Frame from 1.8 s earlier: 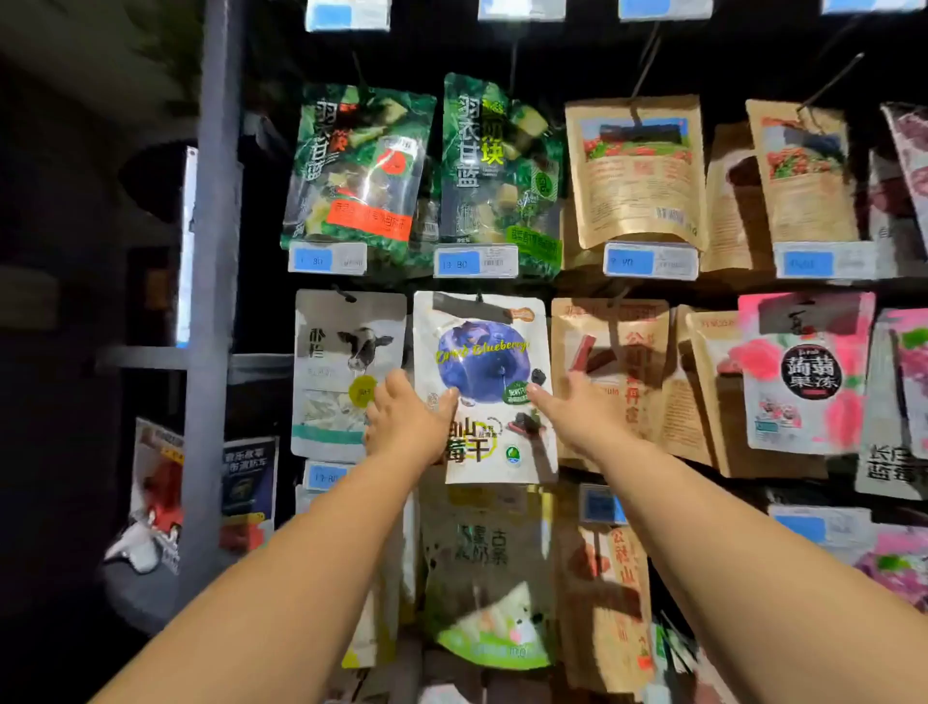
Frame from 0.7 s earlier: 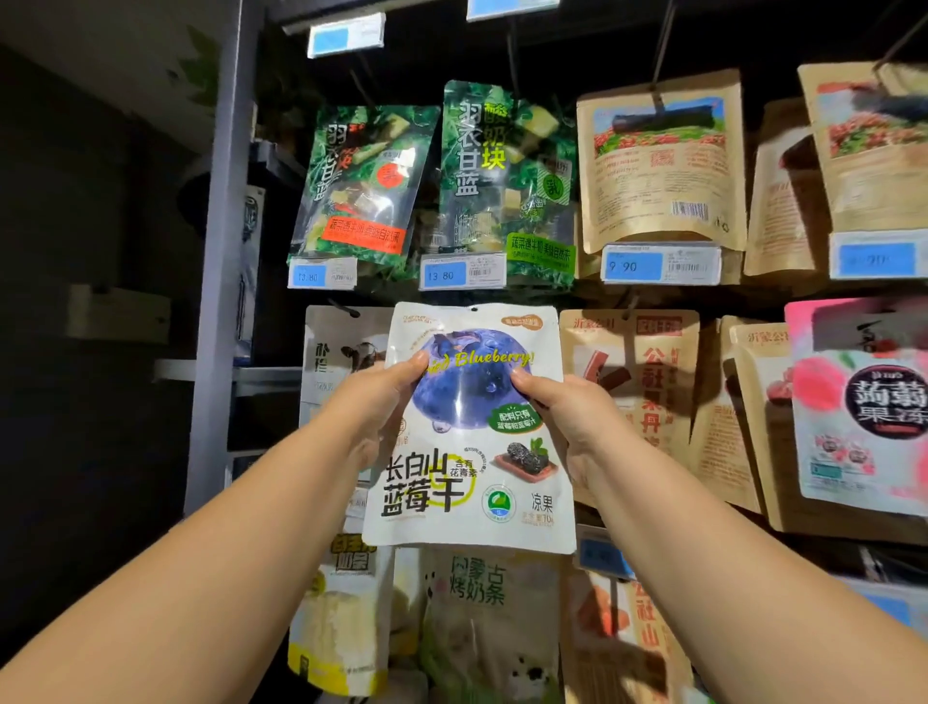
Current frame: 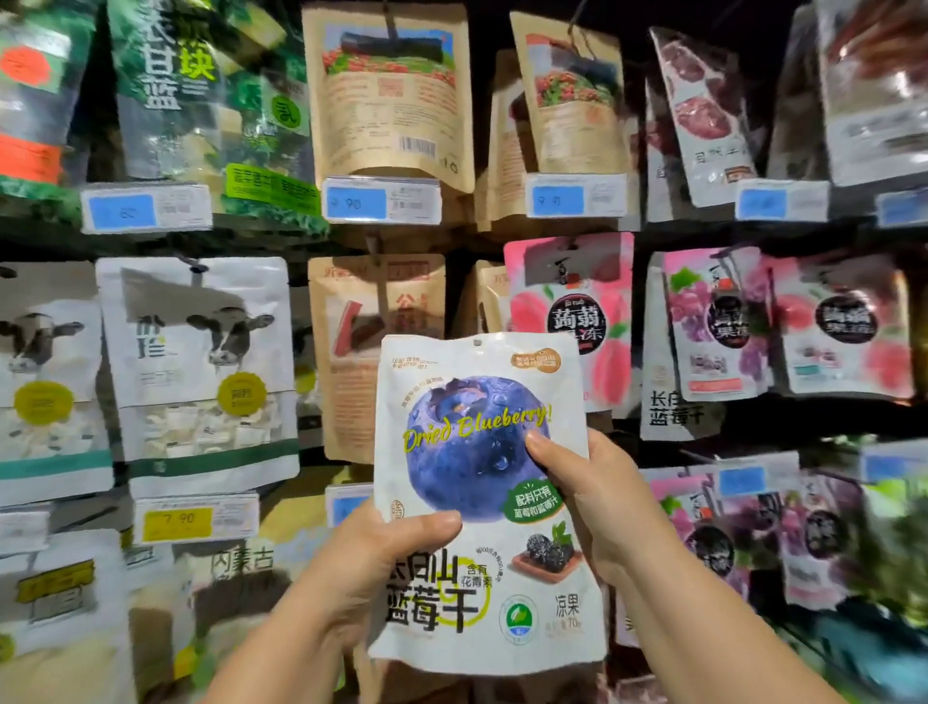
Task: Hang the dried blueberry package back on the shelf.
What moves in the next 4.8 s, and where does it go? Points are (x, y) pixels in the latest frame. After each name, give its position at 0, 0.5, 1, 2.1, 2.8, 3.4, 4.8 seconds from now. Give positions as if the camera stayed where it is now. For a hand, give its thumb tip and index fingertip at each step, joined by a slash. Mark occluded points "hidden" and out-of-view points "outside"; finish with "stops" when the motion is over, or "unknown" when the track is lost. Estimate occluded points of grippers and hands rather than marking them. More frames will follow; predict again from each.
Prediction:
white dried blueberry pouch: (486, 501) outside outside outside stops
pink peach konjac jelly pouch: (570, 316) (570, 316) (570, 316) (570, 316) (570, 316) (592, 331) (895, 426)
left hand: (457, 546)/(472, 502) outside outside outside (754, 449)/(755, 460) (538, 402)/(528, 417) (816, 461)/(826, 496)
right hand: (521, 442)/(515, 431) outside outside outside (807, 439)/(806, 459) (644, 358)/(660, 350) outside

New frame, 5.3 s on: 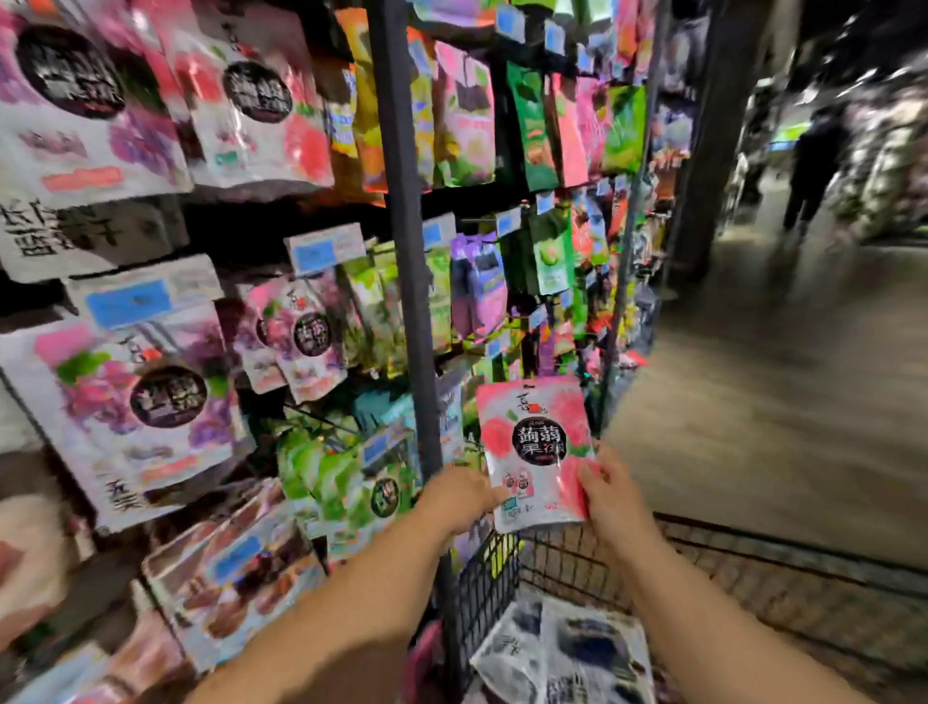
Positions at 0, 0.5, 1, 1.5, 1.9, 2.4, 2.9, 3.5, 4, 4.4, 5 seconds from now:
pink peach konjac jelly pouch: (536, 450) (604, 671) stops
pink grape konjac jelly pouch: (72, 84) (72, 84) (72, 84) (86, 89) (60, 80) (35, 39) outside (355, 300) (566, 548) (595, 588) outside
left hand: (501, 485)/(491, 500) (529, 502)/(520, 516) (265, 213)/(261, 222) (13, 163)/outside (53, 126)/(23, 129) (41, 52)/(77, 99) (27, 22)/(108, 63) (353, 316)/(353, 323) (462, 653)/(455, 632) (494, 657)/(488, 622) (459, 698)/(440, 677)
right hand: (575, 471)/(571, 485) (615, 542)/(640, 537) (333, 253)/(333, 272) (114, 115)/(152, 145) (77, 76)/(148, 130) (97, 83)/(95, 123) (164, 60)/(145, 71) (411, 312)/(408, 326) (593, 555)/(590, 563) (625, 599)/(626, 617) (474, 546)/(474, 561)

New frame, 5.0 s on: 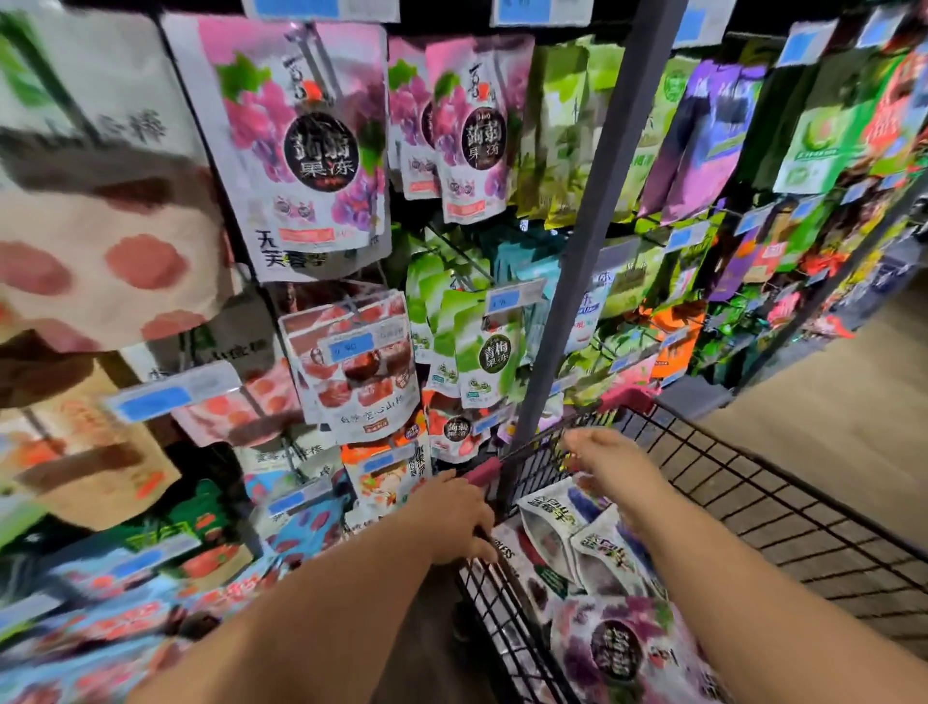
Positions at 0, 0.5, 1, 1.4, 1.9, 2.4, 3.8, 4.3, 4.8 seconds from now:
pink grape konjac jelly pouch: (309, 142) (309, 142) (300, 144) (301, 154) (353, 197) (586, 412) (620, 654) (601, 653) (605, 664)
left hand: (498, 553)/(485, 526) (454, 542)/(451, 524) (320, 234)/(304, 232) (280, 160)/(244, 159) (328, 198)/(342, 216) (555, 411)/(538, 429) (572, 575)/(545, 574) stops
right hand: (565, 433)/(559, 447) (435, 278)/(430, 289) (338, 153)/(375, 158) (327, 149)/(344, 154) (407, 175)/(399, 163) (619, 394)/(610, 382) (730, 644)/(749, 621) (622, 644)/(644, 654) (625, 635)/(641, 660)

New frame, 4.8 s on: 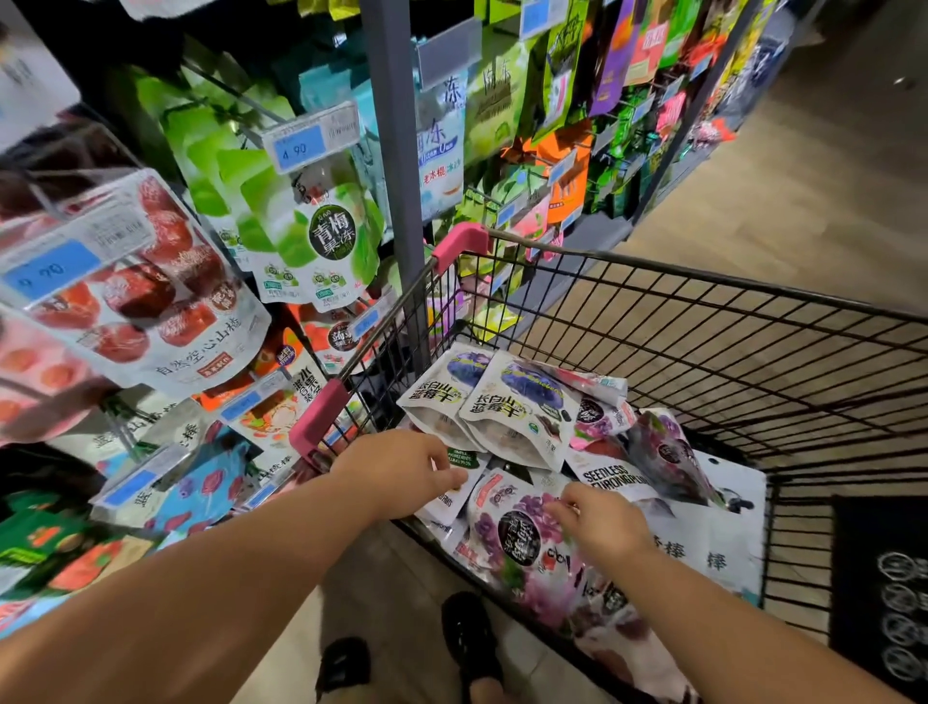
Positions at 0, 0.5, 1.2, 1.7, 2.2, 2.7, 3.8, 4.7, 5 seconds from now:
pink grape konjac jelly pouch: (606, 598) (606, 598) (606, 598) (606, 593) (594, 473) (458, 370) outside outside outside
pink grape konjac jelly pouch: (522, 540) (524, 502) (503, 426) (497, 410) (468, 377) (319, 297) outside outside outside
left hand: (471, 469)/(446, 474) (472, 516)/(480, 418) (464, 484)/(454, 451) (469, 470)/(458, 438) (471, 435)/(456, 405) (426, 351)/(444, 391) (195, 10)/outside outside outside
right hand: (545, 498)/(564, 514) (502, 477)/(506, 487) (583, 402)/(567, 417) (600, 574)/(600, 555) (596, 434)/(574, 408) (509, 278)/(516, 292) outside outside outside

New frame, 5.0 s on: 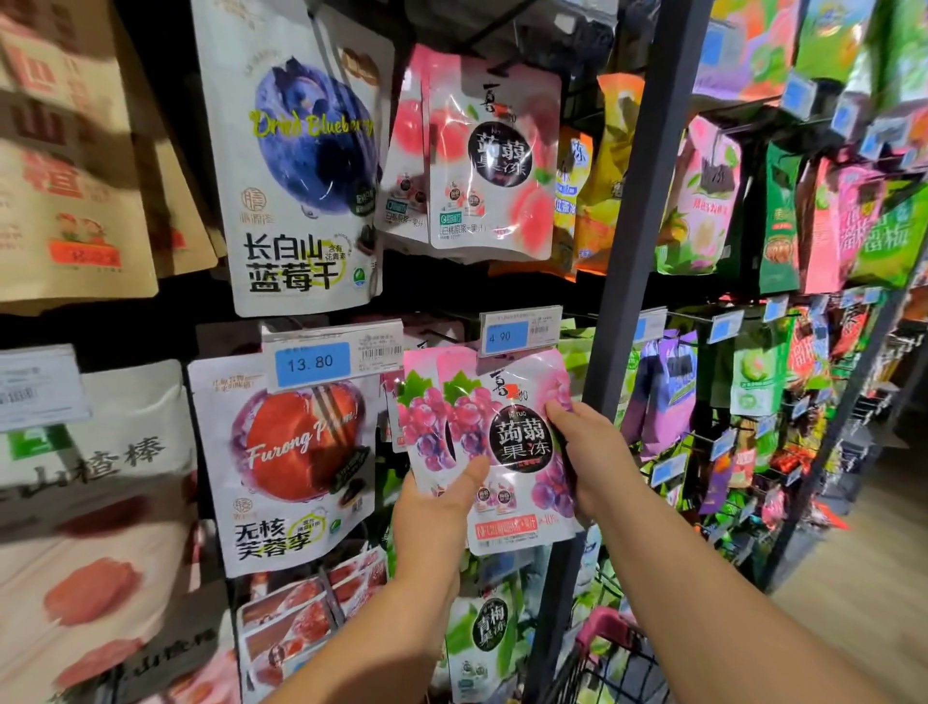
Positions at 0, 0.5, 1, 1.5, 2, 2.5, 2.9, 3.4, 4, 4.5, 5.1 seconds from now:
pink grape konjac jelly pouch: (518, 450) (517, 441) (501, 428) (475, 424) (470, 412) (431, 404) (431, 404) (431, 404) (431, 404) (431, 404) hidden
pink grape konjac jelly pouch: (432, 433) (424, 436) (416, 442) (389, 511) (395, 527) (477, 475) (514, 446) (498, 439) (503, 441) (476, 423) (464, 413)
left hand: (486, 457)/(456, 440) (483, 444)/(438, 441) (461, 455)/(428, 449) (416, 525)/(395, 517) (425, 552)/(401, 531) (495, 503)/(487, 483) (501, 446)/(476, 437) (478, 425)/(450, 424) (475, 431)/(480, 434) (480, 420)/(447, 423) (460, 449)/(442, 455)
right hand: (537, 397)/(525, 413) (538, 397)/(527, 409) (524, 386)/(516, 406) (509, 390)/(500, 398) (506, 419)/(520, 444) (488, 514)/(494, 489) (535, 443)/(531, 447) (520, 431)/(522, 443) (531, 431)/(533, 459) (504, 415)/(506, 435) (489, 427)/(488, 455)

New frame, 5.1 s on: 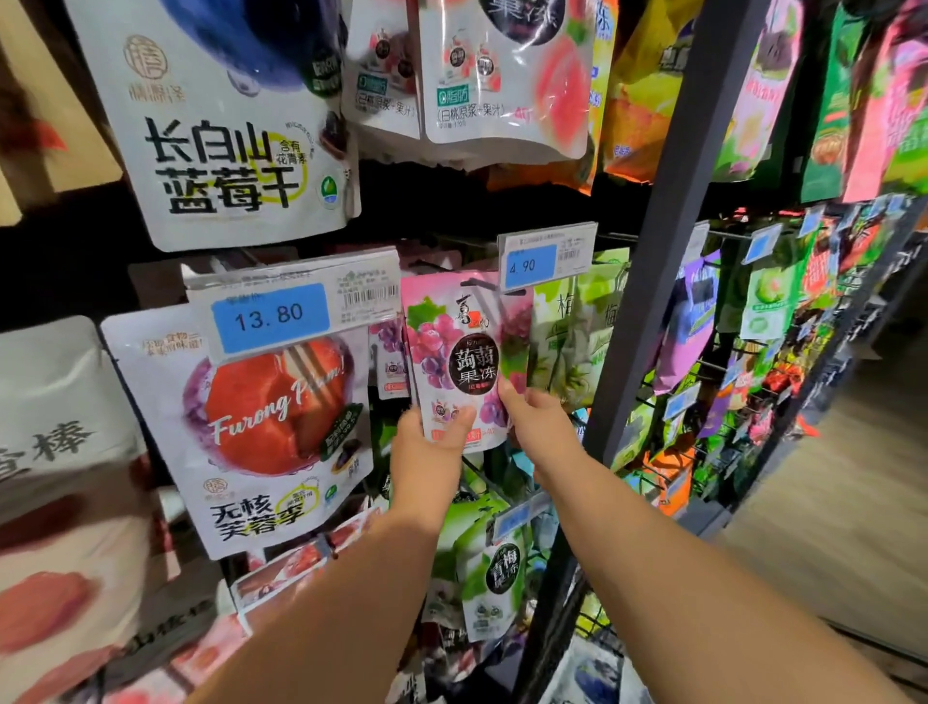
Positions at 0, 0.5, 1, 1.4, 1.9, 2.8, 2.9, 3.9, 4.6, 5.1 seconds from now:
white dried blueberry pouch: hidden outside outside outside outside (608, 700) (589, 681) (553, 667) (560, 644) (539, 649)
pink grape konjac jelly pouch: (468, 360) (446, 377) stops
white dried blueberry pouch: hidden outside outside outside outside outside outside outside outside (748, 665)
left hand: (470, 405)/(448, 410) (528, 490)/(496, 500) outside outside outside outside outside outside outside outside
right hand: (500, 377)/(500, 407) (563, 499)/(565, 511) outside outside outside outside outside outside outside outside

